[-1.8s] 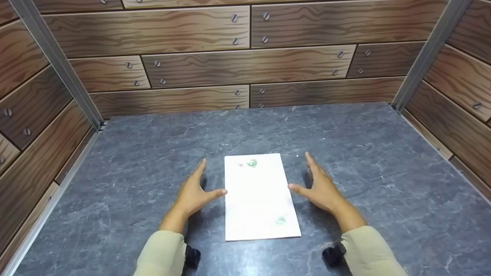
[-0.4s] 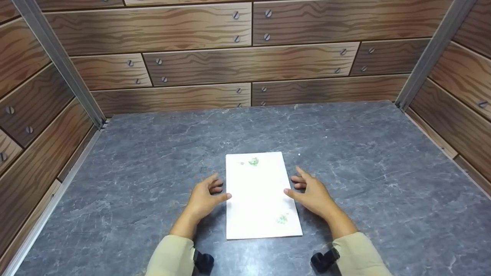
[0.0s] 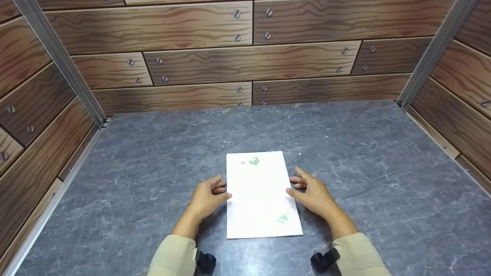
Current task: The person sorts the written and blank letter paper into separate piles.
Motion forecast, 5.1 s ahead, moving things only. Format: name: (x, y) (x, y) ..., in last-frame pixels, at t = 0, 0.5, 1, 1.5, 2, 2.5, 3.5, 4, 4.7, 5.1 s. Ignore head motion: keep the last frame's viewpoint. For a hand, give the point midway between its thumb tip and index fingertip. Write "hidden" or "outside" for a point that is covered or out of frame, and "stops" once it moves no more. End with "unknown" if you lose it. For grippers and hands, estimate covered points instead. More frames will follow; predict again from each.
white letter paper with green floral print: (262, 192) (261, 193) (260, 192) (259, 192) (259, 189) (253, 184) (225, 182) (210, 186) (196, 189) (192, 190)
left hand: (233, 187) (234, 187) (233, 186) (232, 188) (233, 189) (228, 184) (201, 182) (186, 185) (173, 188) (169, 188)
right hand: (297, 180) (296, 181) (295, 181) (295, 182) (294, 183) (290, 178) (265, 177) (251, 180) (237, 183) (232, 185)

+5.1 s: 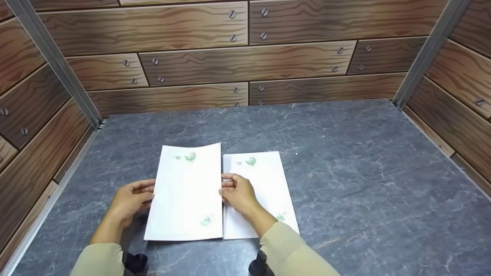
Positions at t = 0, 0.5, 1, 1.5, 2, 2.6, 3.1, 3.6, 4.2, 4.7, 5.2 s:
white letter paper with green floral print: (188, 192) (184, 194) (182, 196) stops
left hand: (165, 190) (162, 192) (161, 195) (158, 196) (157, 195) (156, 180) (161, 171) (181, 169) (201, 170) (214, 171) (223, 174)
right hand: (228, 186) (225, 187) (224, 188) (225, 187) (225, 185) (228, 173) (240, 166) (254, 163) (271, 161) (283, 162) (288, 165)

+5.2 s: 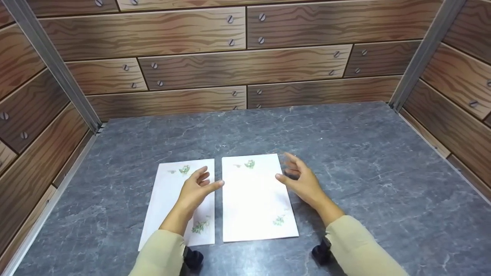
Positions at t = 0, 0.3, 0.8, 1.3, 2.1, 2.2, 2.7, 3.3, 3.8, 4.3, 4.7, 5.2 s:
white letter paper with green floral print: (257, 195) (257, 195) (257, 195) (257, 195) (257, 195) (257, 195) (257, 195) (255, 194) (248, 190) (236, 189) (224, 188) (211, 190)
left hand: (222, 177) (226, 179) (230, 184) (232, 186) (231, 187) (231, 186) (232, 187) (230, 188) (223, 183) (213, 182) (201, 182) (188, 182)
right hand: (287, 167) (290, 170) (293, 175) (294, 180) (293, 180) (293, 180) (292, 181) (290, 184) (284, 180) (273, 179) (262, 179) (250, 181)

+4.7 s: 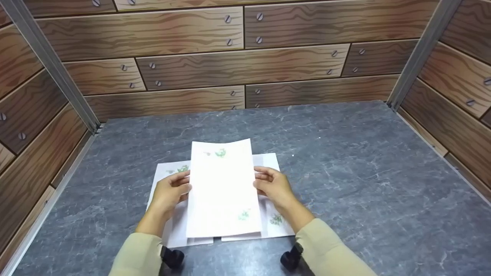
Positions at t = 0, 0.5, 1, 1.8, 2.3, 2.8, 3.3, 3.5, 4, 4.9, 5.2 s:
white letter paper with green floral print: (222, 188) (210, 190) (198, 194) (186, 196) (181, 198) stops
left hand: (200, 181) (187, 182) (175, 186) (164, 188) (160, 190) (157, 192) (156, 195) (156, 194) (156, 193) (153, 181) (156, 177)
right hand: (260, 178) (248, 180) (239, 183) (227, 187) (223, 188) (220, 188) (221, 188) (220, 188) (221, 188) (222, 176) (225, 172)

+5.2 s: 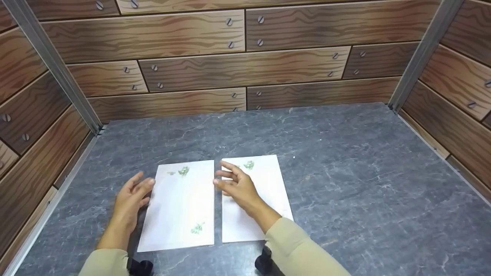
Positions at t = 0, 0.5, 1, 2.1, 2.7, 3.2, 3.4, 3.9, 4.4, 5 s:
left hand: (157, 178) (174, 174) (194, 172) (223, 177) (227, 181) (229, 183) (229, 183) (230, 184) (229, 186) (230, 189)
right hand: (226, 173) (239, 168) (254, 165) (281, 166) (289, 171) (291, 175) (293, 176) (293, 177) (292, 180) (290, 183)

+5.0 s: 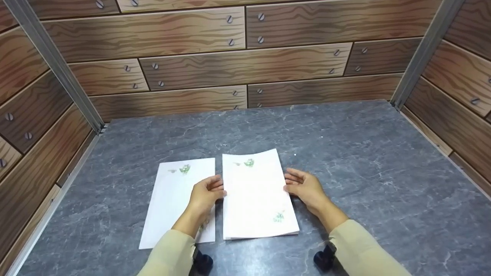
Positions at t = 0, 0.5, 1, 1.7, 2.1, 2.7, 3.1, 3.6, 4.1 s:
white letter paper with green floral print: (257, 193) (255, 193) (253, 189) (235, 187) (222, 187) (204, 191) (196, 192) (189, 194) (184, 196)
left hand: (231, 187) (232, 186) (228, 182) (212, 180) (199, 181) (182, 184) (175, 185) (166, 186) (162, 187)
right hand: (291, 181) (289, 181) (287, 178) (272, 176) (260, 177) (244, 179) (236, 181) (229, 184) (224, 185)

